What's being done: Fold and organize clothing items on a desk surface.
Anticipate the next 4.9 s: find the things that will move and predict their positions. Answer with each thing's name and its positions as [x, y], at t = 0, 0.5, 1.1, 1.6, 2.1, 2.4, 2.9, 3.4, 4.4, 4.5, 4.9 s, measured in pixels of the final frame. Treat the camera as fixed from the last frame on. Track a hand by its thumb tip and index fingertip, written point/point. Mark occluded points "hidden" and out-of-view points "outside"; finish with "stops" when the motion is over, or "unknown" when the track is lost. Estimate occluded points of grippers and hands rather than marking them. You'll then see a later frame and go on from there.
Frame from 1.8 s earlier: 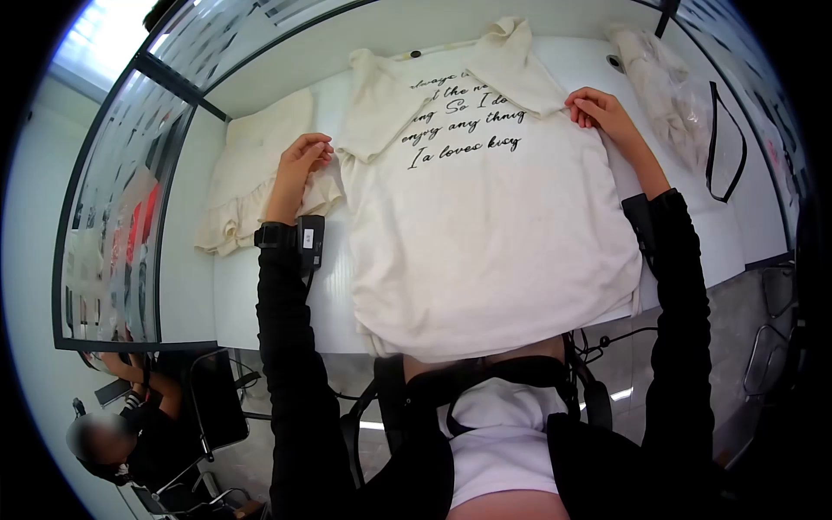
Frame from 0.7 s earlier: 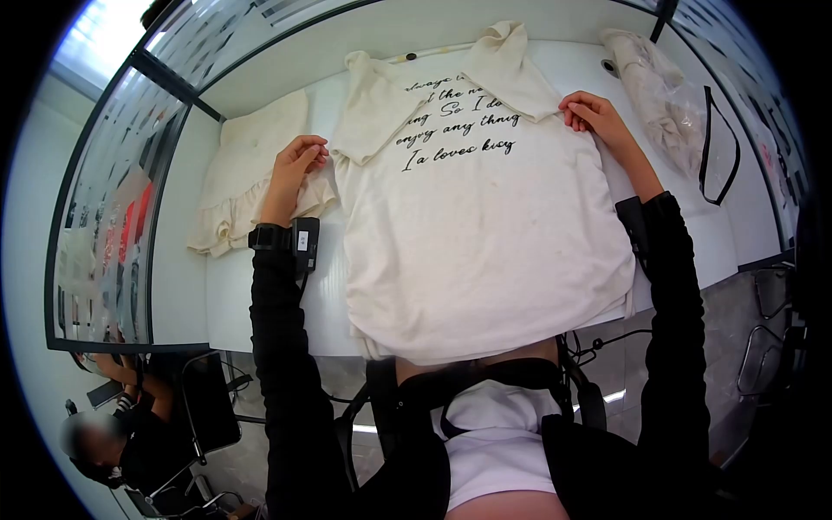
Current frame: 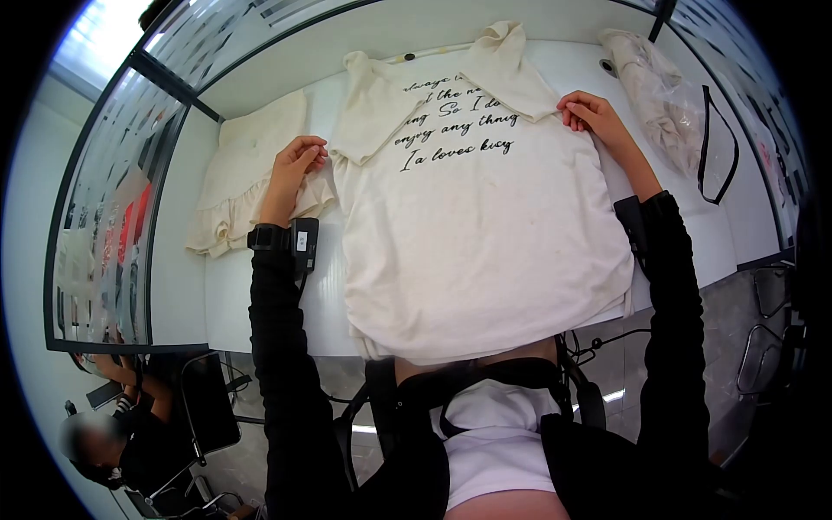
left hand: [316, 147]/[325, 144] [317, 147]/[325, 144] [322, 150]/[328, 143] [327, 149]/[332, 143] [327, 151]/[333, 146] [325, 152]/[332, 148] [325, 152]/[332, 148] [325, 153]/[332, 149] [315, 150]/[322, 142] [309, 150]/[316, 141] [346, 352]/[358, 345]
right hand: [569, 105]/[560, 110] [568, 105]/[560, 110] [588, 161]/[578, 162] [633, 309]/[616, 293] [613, 318]/[614, 296] [607, 333]/[612, 325] [576, 372]/[572, 362] [592, 165]/[584, 148] [606, 120]/[585, 110] [597, 132]/[575, 130] [588, 141]/[576, 146]

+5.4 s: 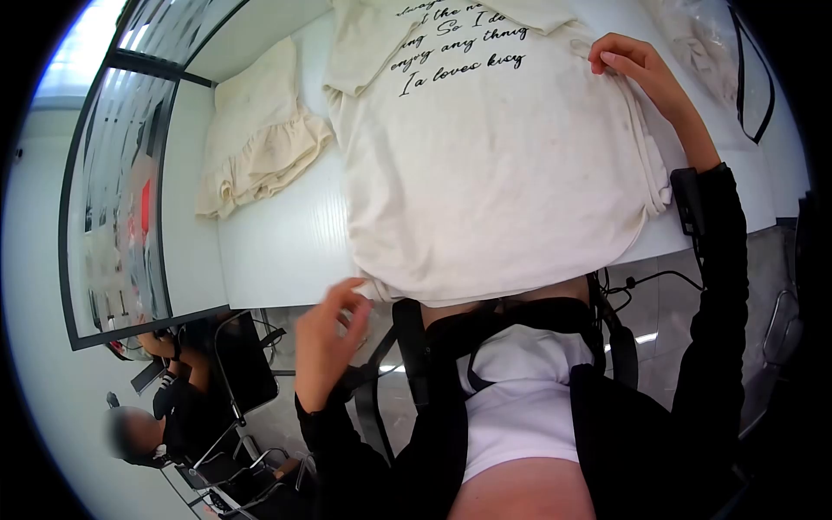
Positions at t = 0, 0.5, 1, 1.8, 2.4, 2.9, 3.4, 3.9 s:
cream T-shirt with black lettering: [481, 134] [481, 130] [474, 136] [476, 144] [471, 152] [475, 132] [471, 135] [480, 140]
left hand: [369, 310]/[361, 278] [368, 257]/[354, 245] [360, 279]/[349, 253] [380, 307]/[371, 296] [368, 318]/[369, 318] [387, 335]/[389, 321] [310, 502]/[314, 496] [313, 372]/[320, 364]
right hand: [604, 57]/[598, 67] [597, 43]/[586, 48] [396, 87]/[363, 90] [378, 86]/[333, 92] [377, 91]/[334, 92] [376, 93]/[336, 87] [373, 97]/[337, 89] [367, 84]/[330, 77]

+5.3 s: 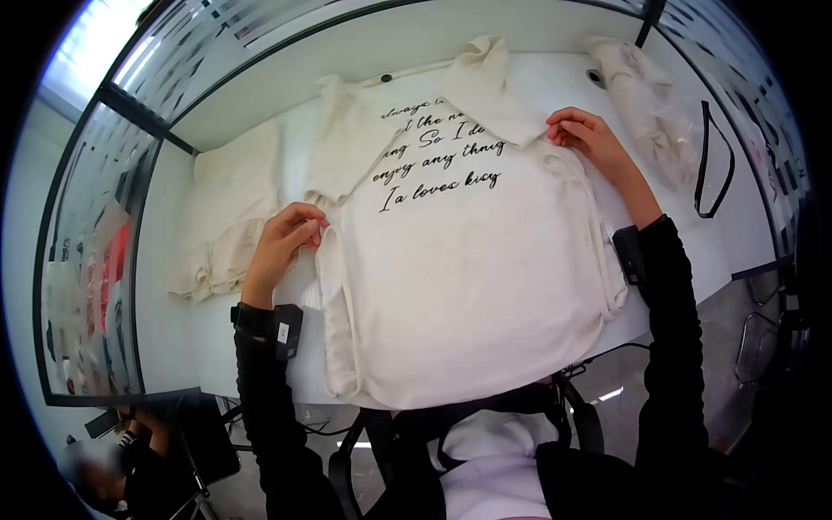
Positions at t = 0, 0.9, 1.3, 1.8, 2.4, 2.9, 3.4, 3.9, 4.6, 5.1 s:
left hand: [313, 222]/[323, 217] [313, 221]/[323, 220] [313, 222]/[324, 221] [313, 221]/[326, 220] [314, 221]/[324, 221] [298, 220]/[309, 219] [293, 222]/[306, 220] [295, 217]/[308, 215] [294, 214]/[302, 209] [293, 213]/[304, 210]

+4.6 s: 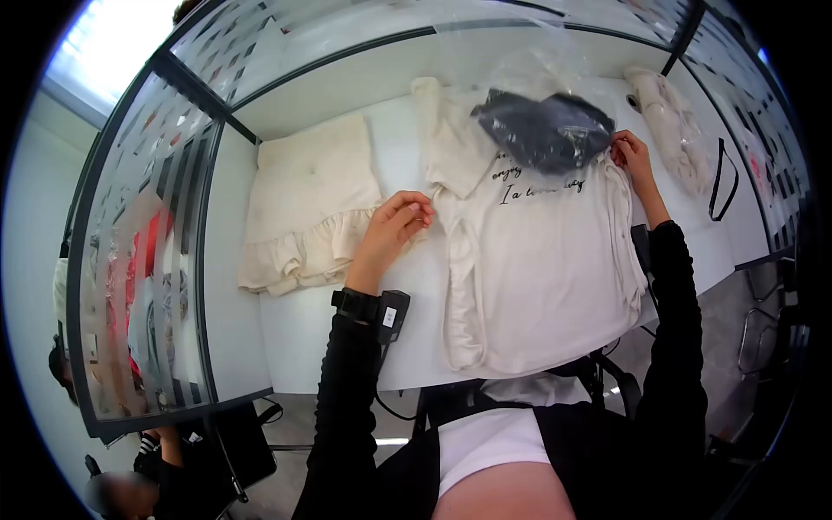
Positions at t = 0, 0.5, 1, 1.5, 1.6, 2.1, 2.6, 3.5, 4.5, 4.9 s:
clear zip bag with dark garment: [543, 125] [543, 125] [543, 125] [543, 125] [544, 119] [541, 113] [397, 79] [324, 152] stops
left hand: [417, 206]/[426, 203] [415, 205]/[426, 203] [418, 210]/[428, 208] [517, 148]/[499, 149] [533, 137]/[514, 143] [533, 109]/[532, 108] [387, 143]/[349, 103] [446, 128]/[445, 111] [420, 125]/[419, 114] [427, 130]/[429, 97]
right hand: [617, 141]/[610, 143] [619, 140]/[612, 142] [624, 138]/[619, 122] [616, 143]/[611, 122] [615, 143]/[609, 122] [614, 145]/[608, 125] [614, 149]/[605, 136] [618, 135]/[612, 128] [585, 97]/[578, 79] [586, 102]/[577, 81]

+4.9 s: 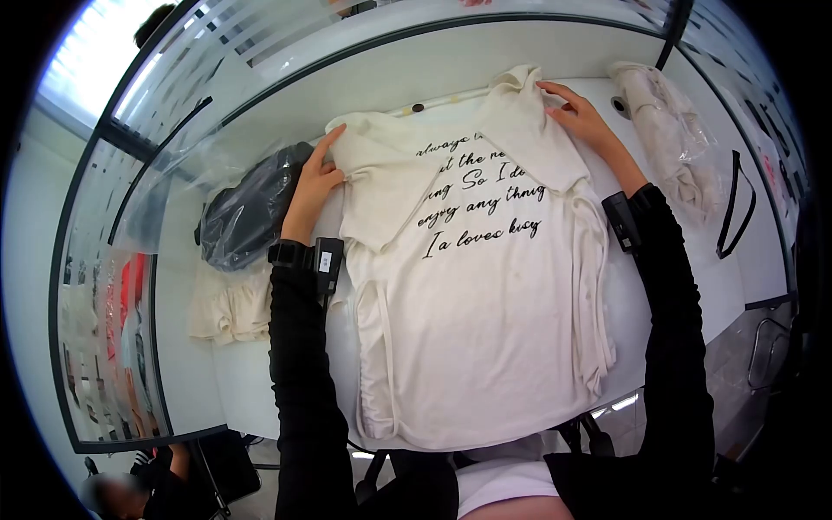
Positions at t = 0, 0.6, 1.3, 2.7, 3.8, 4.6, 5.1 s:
cream T-shirt with black lettering: [481, 283] [483, 282] [482, 283] [495, 312] [483, 323] [482, 291] [482, 283]
left hand: [343, 174]/[346, 133] [332, 149]/[333, 130] [335, 147]/[332, 143] [300, 301]/[316, 292] [320, 324]/[323, 303] [336, 234]/[337, 222] [307, 218]/[306, 208]
right hand: [553, 111]/[540, 85] [550, 86]/[539, 66] [542, 84]/[548, 81] [653, 226]/[652, 209] [654, 296]/[646, 280] [606, 180]/[598, 170] [627, 170]/[624, 158]

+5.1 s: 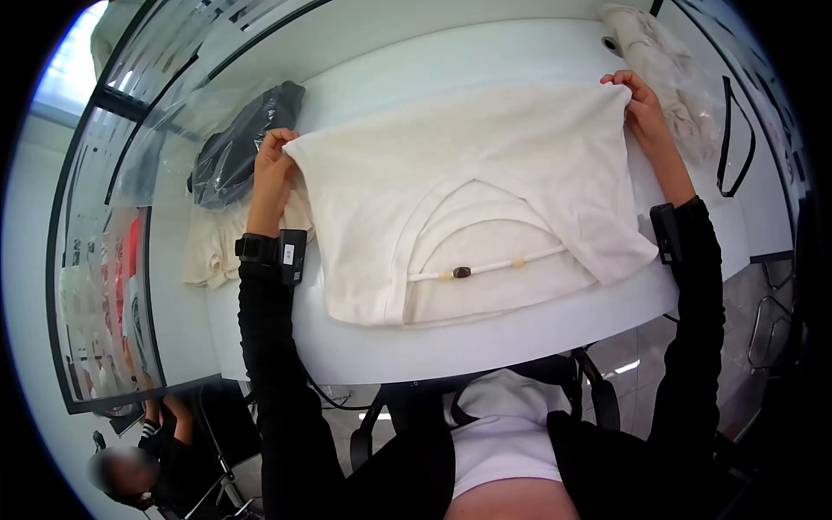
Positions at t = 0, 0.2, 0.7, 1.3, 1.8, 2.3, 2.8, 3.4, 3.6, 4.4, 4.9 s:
cream T-shirt with black lettering: [471, 201] [474, 200] [479, 203] [500, 193] [602, 168] [586, 178] [584, 77] [609, 48] stops
clear zip bag with dark garment: [238, 146] [238, 146] [238, 146] [238, 146] [238, 146] [238, 146] [244, 135] [403, 119] [483, 149] [394, 146] [403, 147]
left hand: [295, 148]/[293, 137] [302, 142]/[308, 128] [314, 213]/[338, 183] [378, 120]/[382, 95] [563, 114]/[585, 86] [277, 150]/[257, 90] [256, 160]/[236, 127] [343, 161]/[363, 150] [366, 164]/[354, 123] [294, 90]/[282, 85] [322, 123]/[338, 139]
right hand: [617, 95]/[614, 83] [619, 93]/[606, 75] [612, 86]/[599, 84] [607, 89]/[597, 88] [622, 91]/[606, 84] [622, 192]/[581, 109] [602, 58]/[598, 22] [538, 100]/[525, 81] [583, 70]/[562, 60] [585, 101]/[564, 99] [584, 162]/[561, 112]

